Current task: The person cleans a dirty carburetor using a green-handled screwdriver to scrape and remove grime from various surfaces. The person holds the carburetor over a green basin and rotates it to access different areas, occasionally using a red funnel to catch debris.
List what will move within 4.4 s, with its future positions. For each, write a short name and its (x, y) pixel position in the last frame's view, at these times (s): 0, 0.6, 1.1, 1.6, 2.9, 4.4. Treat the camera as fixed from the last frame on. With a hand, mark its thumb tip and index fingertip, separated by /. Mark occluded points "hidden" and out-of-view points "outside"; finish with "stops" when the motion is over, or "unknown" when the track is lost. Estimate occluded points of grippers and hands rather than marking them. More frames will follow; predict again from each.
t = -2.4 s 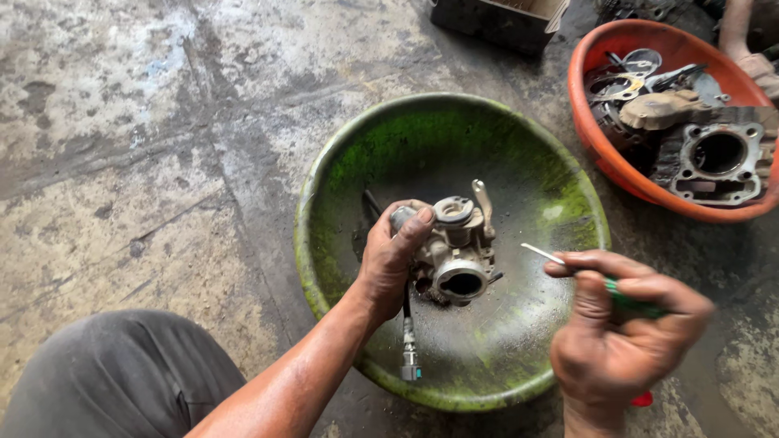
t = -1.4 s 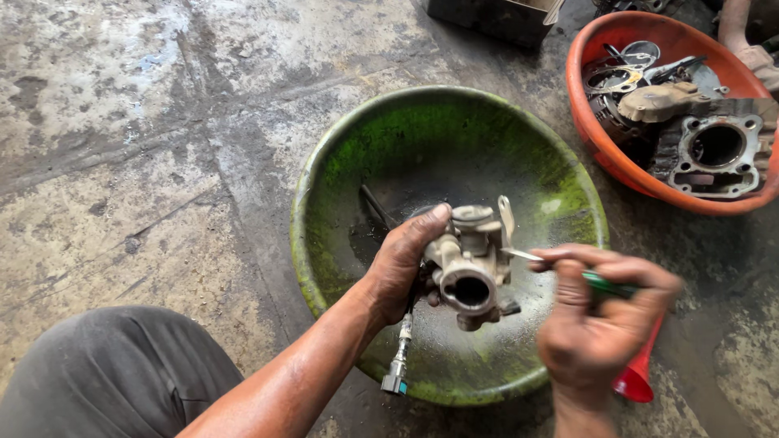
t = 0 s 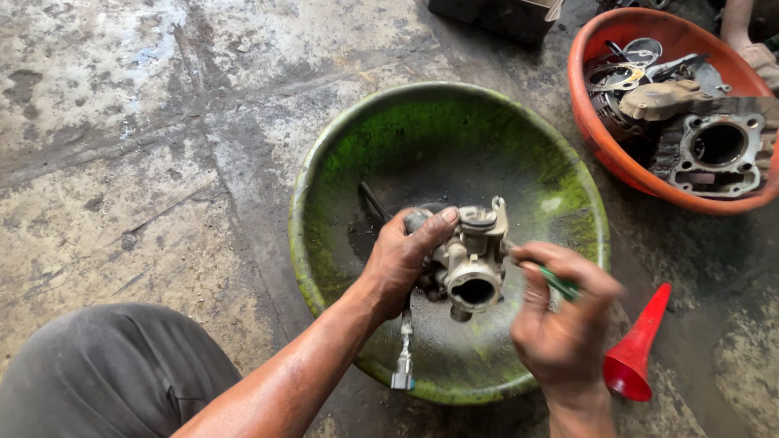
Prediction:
green-handled screwdriver: (545, 273) (584, 275) (595, 280) (598, 277) (540, 278) (579, 304)
left hand: (448, 211)/(450, 222) (457, 224)/(451, 225) (455, 216)/(455, 224) (448, 212)/(466, 240) (457, 230)/(442, 212) (440, 217)/(438, 207)
right hand: (531, 267)/(569, 267) (553, 260)/(588, 261) (574, 272)/(628, 268) (585, 269)/(617, 266) (529, 277)/(566, 265) (544, 295)/(587, 289)

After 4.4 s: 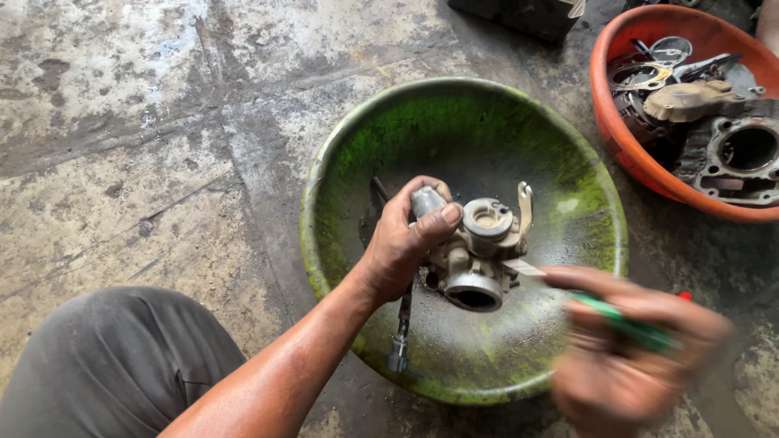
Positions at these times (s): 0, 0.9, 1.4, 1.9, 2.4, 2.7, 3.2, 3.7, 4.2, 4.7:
metal carburetor with attached hose: (473, 252) (468, 248) (466, 244) (464, 241) (464, 243) (469, 247) (468, 269) (468, 253) (476, 276) (464, 261)
green-handled screwdriver: (590, 304) (549, 274) (562, 274) (573, 278) (574, 279) (574, 278) (524, 279) (501, 279) (514, 278) (533, 276)
left hand: (451, 212)/(449, 203) (439, 204)/(446, 203) (439, 201)/(443, 199) (433, 200)/(448, 203) (434, 205)/(437, 201) (446, 212)/(440, 210) (435, 235)/(459, 230) (485, 267)/(456, 224) (503, 288)/(460, 242) (447, 212)/(477, 230)
right hand: (555, 294)/(600, 289) (544, 273)/(582, 263) (553, 270)/(587, 271) (563, 266)/(600, 266) (557, 271)/(595, 269) (562, 278)/(600, 267) (484, 261)/(479, 254) (499, 250)/(490, 249) (529, 256)/(480, 290) (542, 261)/(519, 239)

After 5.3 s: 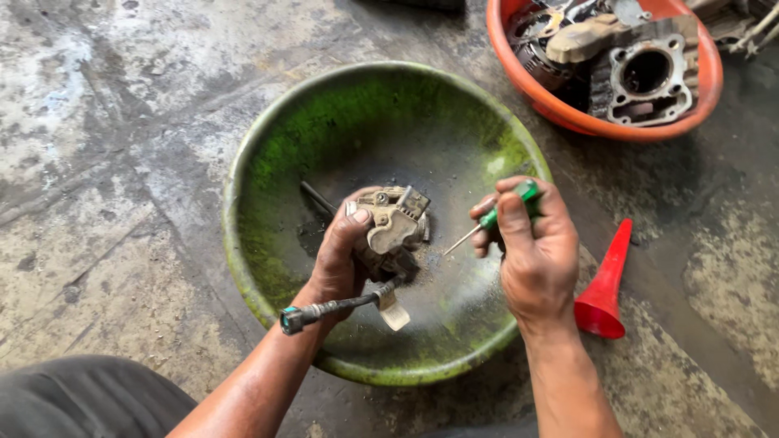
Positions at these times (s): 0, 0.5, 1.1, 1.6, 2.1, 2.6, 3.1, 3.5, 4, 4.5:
metal carburetor with attached hose: (389, 237) (410, 246) (409, 242) (413, 249) (422, 261) (423, 263) (422, 276) (420, 279) (401, 238) (371, 218)
green-handled screwdriver: (489, 219) (487, 216) (496, 210) (474, 238) (472, 232) (477, 237) (469, 233) (442, 254) (494, 223) (522, 213)
left hand: (362, 214)/(385, 192) (396, 250)/(410, 192) (394, 251)/(402, 186) (400, 254)/(411, 192) (402, 236)/(421, 206) (398, 224)/(424, 211) (391, 218)/(436, 225) (389, 221)/(433, 227) (353, 198)/(425, 213) (313, 189)/(396, 190)
right hand: (510, 201)/(498, 193) (500, 209)/(505, 194) (512, 206)/(517, 197) (489, 221)/(487, 212) (494, 220)/(493, 208) (500, 221)/(501, 208) (486, 225)/(496, 215) (464, 245)/(464, 237) (512, 216)/(526, 208) (544, 210)/(552, 193)

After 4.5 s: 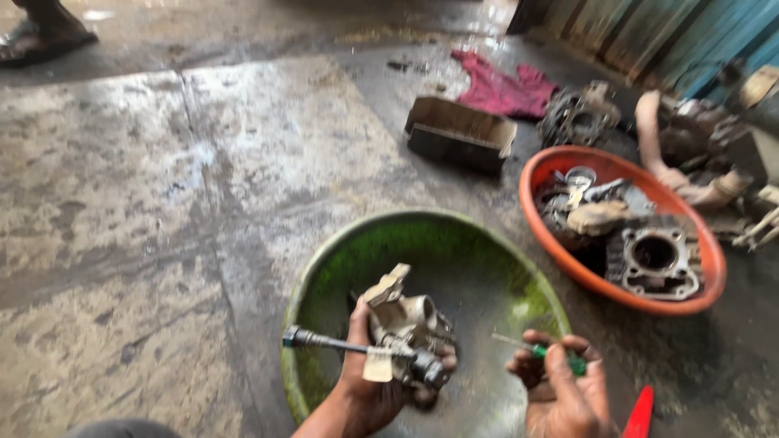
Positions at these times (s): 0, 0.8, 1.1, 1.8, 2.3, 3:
metal carburetor with attached hose: (404, 331) (433, 357) (434, 379) (437, 371) (431, 375) (433, 364)
green-handled screwdriver: (539, 350) (503, 369) (510, 365) (514, 353) (532, 359) (505, 373)
left hand: (360, 297)/(429, 310) (402, 318)/(442, 324) (413, 327)/(449, 344) (423, 317)/(457, 354) (415, 316)/(445, 340) (418, 301)/(444, 328)
right hand: (560, 352)/(567, 337) (502, 366)/(520, 357) (513, 365)/(530, 355) (512, 344)/(529, 332) (532, 357)/(551, 337) (483, 380)/(507, 369)

